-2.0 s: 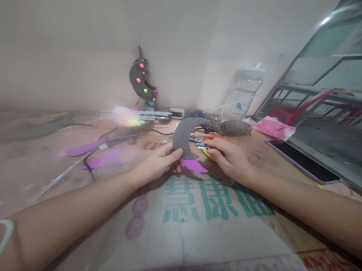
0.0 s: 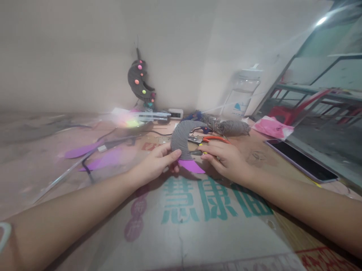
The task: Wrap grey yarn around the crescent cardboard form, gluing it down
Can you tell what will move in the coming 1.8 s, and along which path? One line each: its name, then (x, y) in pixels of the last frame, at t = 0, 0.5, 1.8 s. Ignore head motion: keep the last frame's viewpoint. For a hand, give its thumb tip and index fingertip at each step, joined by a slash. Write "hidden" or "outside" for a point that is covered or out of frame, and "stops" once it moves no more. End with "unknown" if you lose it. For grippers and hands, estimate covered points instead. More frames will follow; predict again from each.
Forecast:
right hand: (203, 155)/(196, 151) (204, 155)/(197, 149) (206, 150)/(199, 144)

